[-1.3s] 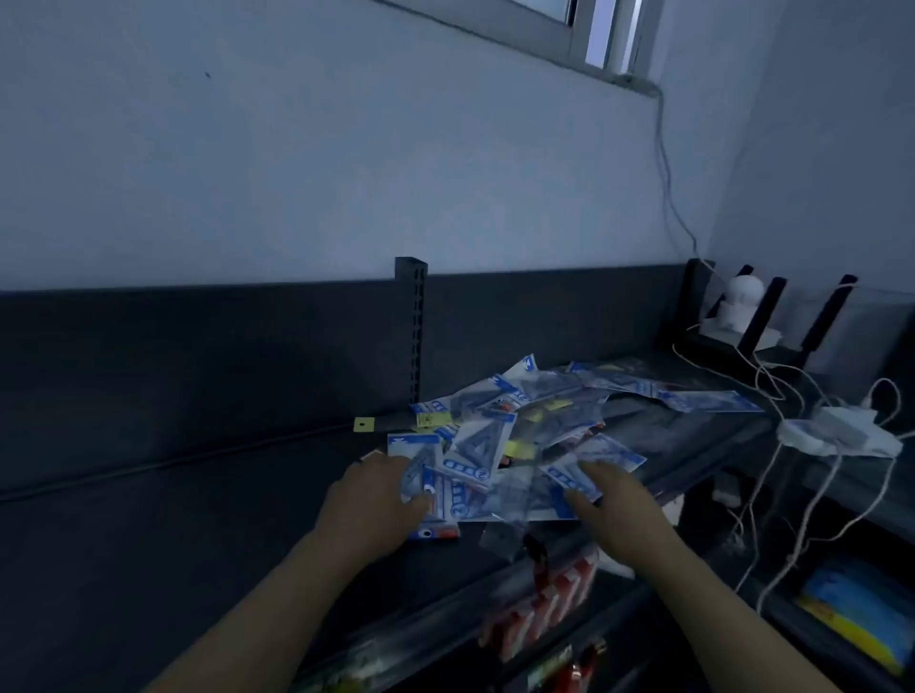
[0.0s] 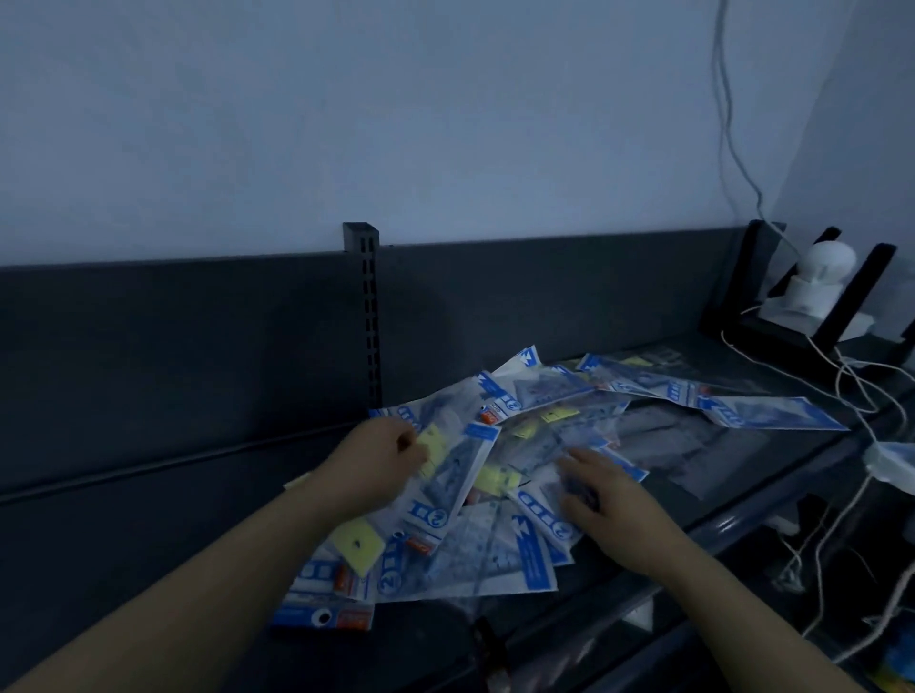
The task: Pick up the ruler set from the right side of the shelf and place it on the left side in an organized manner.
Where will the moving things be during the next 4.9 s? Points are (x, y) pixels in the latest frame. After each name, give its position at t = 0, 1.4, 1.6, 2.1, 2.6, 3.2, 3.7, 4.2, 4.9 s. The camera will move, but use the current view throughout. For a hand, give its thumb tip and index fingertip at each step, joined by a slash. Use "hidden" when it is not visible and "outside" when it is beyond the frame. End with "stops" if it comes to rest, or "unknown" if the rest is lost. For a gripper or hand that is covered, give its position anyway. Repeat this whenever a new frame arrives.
clear ruler packs with yellow tab: (415, 472) (522, 422) (554, 428) (567, 460) (566, 455) (600, 470) (520, 527) outside hidden
clear ruler in plain sleeve: hidden (588, 454) (609, 444) (636, 453) (707, 453) (635, 472) (558, 490) (161, 687) hidden
left hand: (421, 442)/(399, 461) (511, 442)/(505, 442) (529, 453)/(521, 447) (574, 479)/(528, 448) (557, 467)/(532, 457) (585, 472)/(574, 474) (485, 479)/(485, 521) outside unknown
right hand: (559, 490)/(552, 453) (622, 480)/(610, 442) (628, 459)/(631, 445) (655, 475)/(646, 442) (668, 434)/(694, 441) (621, 454)/(628, 457) (543, 455)/(553, 479) (185, 601)/(180, 604) unknown

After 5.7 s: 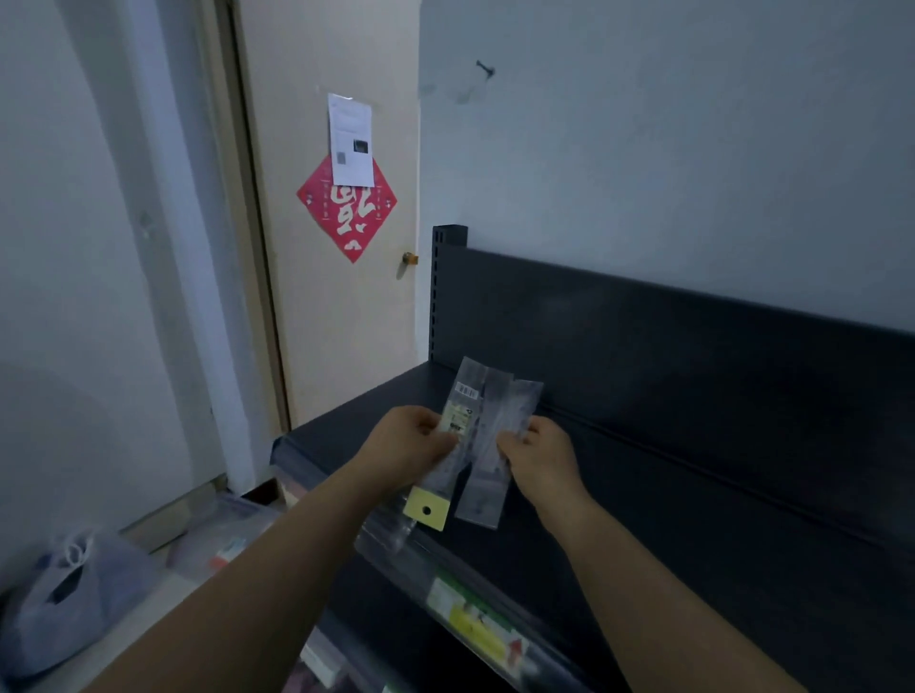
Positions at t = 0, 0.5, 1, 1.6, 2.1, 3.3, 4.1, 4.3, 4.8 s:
clear ruler packs with yellow tab: (452, 440) (408, 404) (403, 379) (407, 421) hidden hidden hidden hidden hidden
clear ruler in plain sleeve: (497, 451) (447, 425) (452, 437) (452, 437) hidden hidden hidden hidden hidden
left hand: (455, 431)/(453, 439) (421, 412)/(416, 412) (459, 404)/(460, 400) (685, 531)/(695, 494) outside unknown
right hand: (504, 437)/(502, 435) (456, 415)/(470, 412) (495, 420)/(517, 402) (750, 609)/(768, 575) unknown

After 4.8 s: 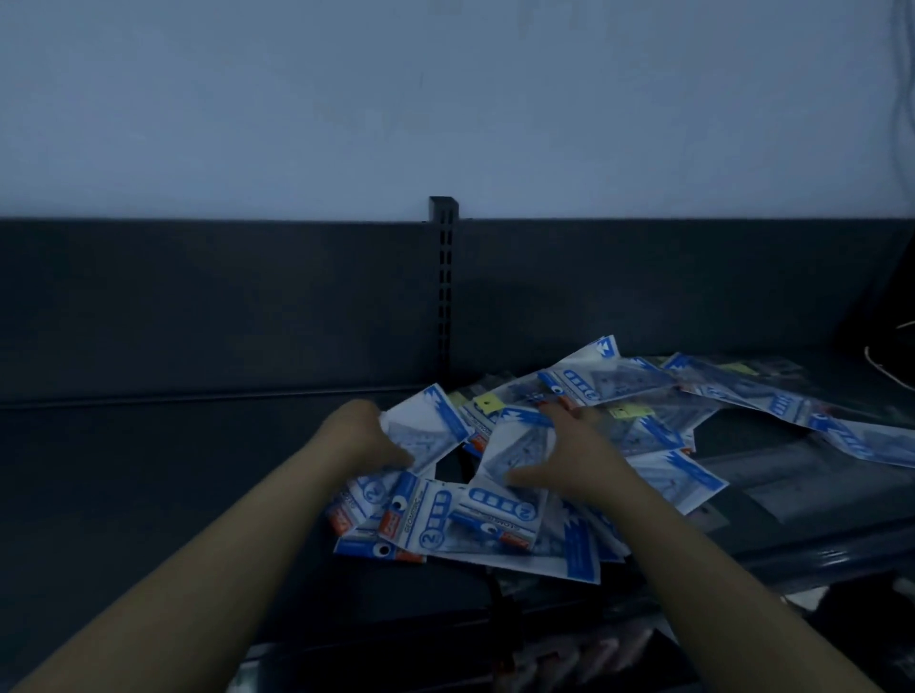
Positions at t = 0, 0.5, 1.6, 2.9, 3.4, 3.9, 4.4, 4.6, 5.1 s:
bunch of blue triangle ruler sets: (457, 464) (448, 447) (619, 415) (525, 425) (475, 436) (476, 412) (275, 432) (98, 487) outside
left hand: (414, 461)/(387, 446) (400, 428)/(384, 399) (608, 403)/(564, 367) (505, 416)/(477, 386) (460, 417)/(436, 391) (450, 389)/(434, 373) (256, 412)/(231, 393) (65, 470)/(69, 456) outside
right hand: (502, 471)/(540, 398) (528, 446)/(545, 397) (676, 423)/(694, 405) (613, 410)/(623, 369) (629, 425)/(631, 391) (522, 403)/(548, 368) (322, 407)/(378, 356) (150, 459)/(213, 387) outside

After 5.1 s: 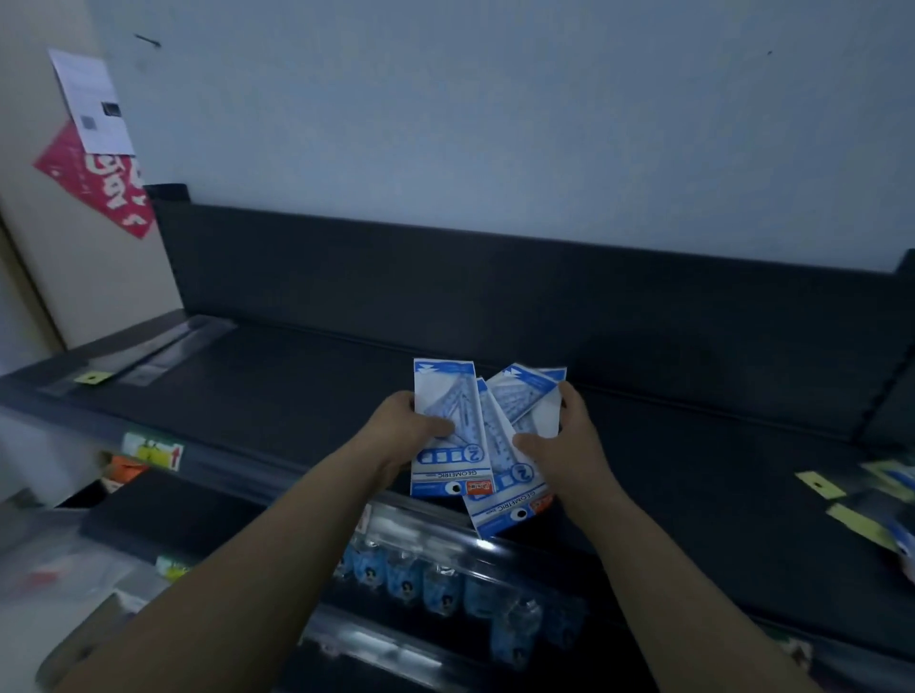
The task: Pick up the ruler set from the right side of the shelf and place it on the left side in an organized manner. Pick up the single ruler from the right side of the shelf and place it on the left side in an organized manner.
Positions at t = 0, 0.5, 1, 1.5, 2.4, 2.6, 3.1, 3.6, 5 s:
bunch of blue triangle ruler sets: (483, 440) (516, 447) (531, 453) (489, 420) stops
left hand: (456, 427)/(440, 414) (490, 412)/(471, 402) (523, 399)/(513, 384) (716, 462)/(704, 446) outside outside outside outside outside
right hand: (516, 436)/(541, 379) (539, 426)/(556, 376) (556, 430)/(571, 403) (763, 513)/(804, 482) outside outside outside outside outside

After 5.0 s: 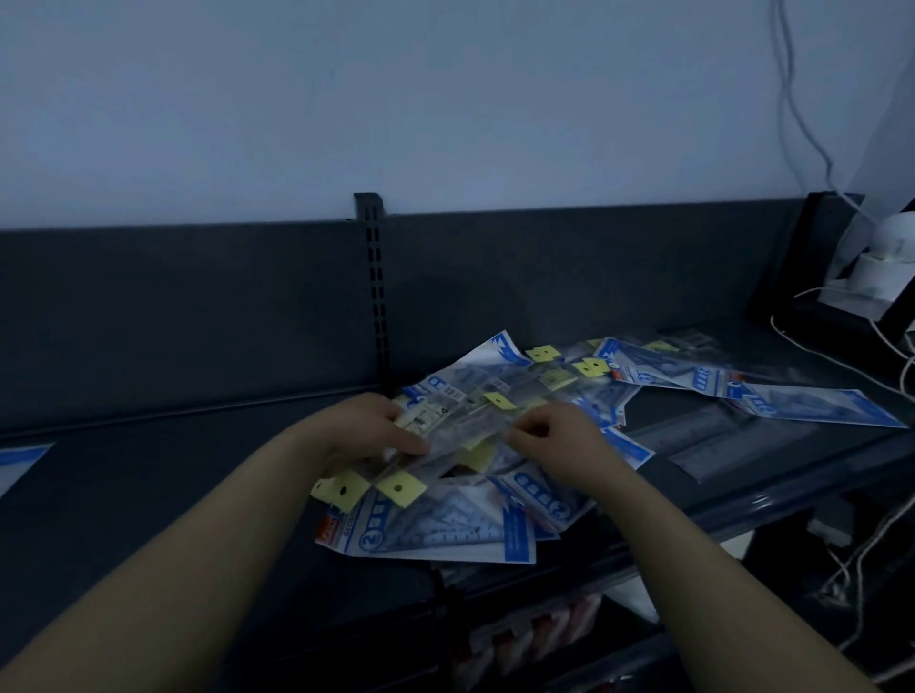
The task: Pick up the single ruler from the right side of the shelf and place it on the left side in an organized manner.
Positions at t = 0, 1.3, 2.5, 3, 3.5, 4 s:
bunch of yellow-tabbed clear rulers: (436, 436) (359, 538) (218, 553) outside outside hidden
left hand: (431, 448)/(416, 448) (349, 508)/(326, 542) (202, 544)/(215, 540) outside outside unknown
right hand: (504, 432)/(513, 442) (443, 527)/(465, 492) (274, 518)/(347, 456) (25, 519)/(102, 444) outside unknown

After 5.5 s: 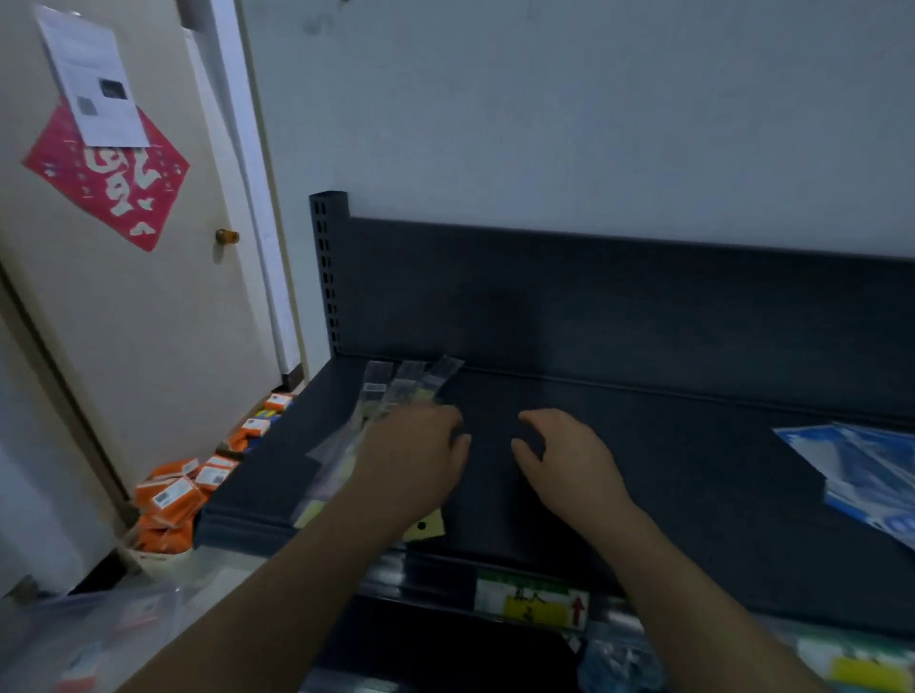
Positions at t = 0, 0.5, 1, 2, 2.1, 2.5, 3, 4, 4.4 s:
bunch of yellow-tabbed clear rulers: (383, 436) (423, 445) hidden hidden hidden hidden hidden hidden hidden
left hand: (472, 422)/(463, 419) (745, 473)/(723, 455) outside outside outside outside outside outside outside
right hand: (512, 432)/(520, 401) (782, 494)/(784, 458) outside outside outside outside outside outside outside

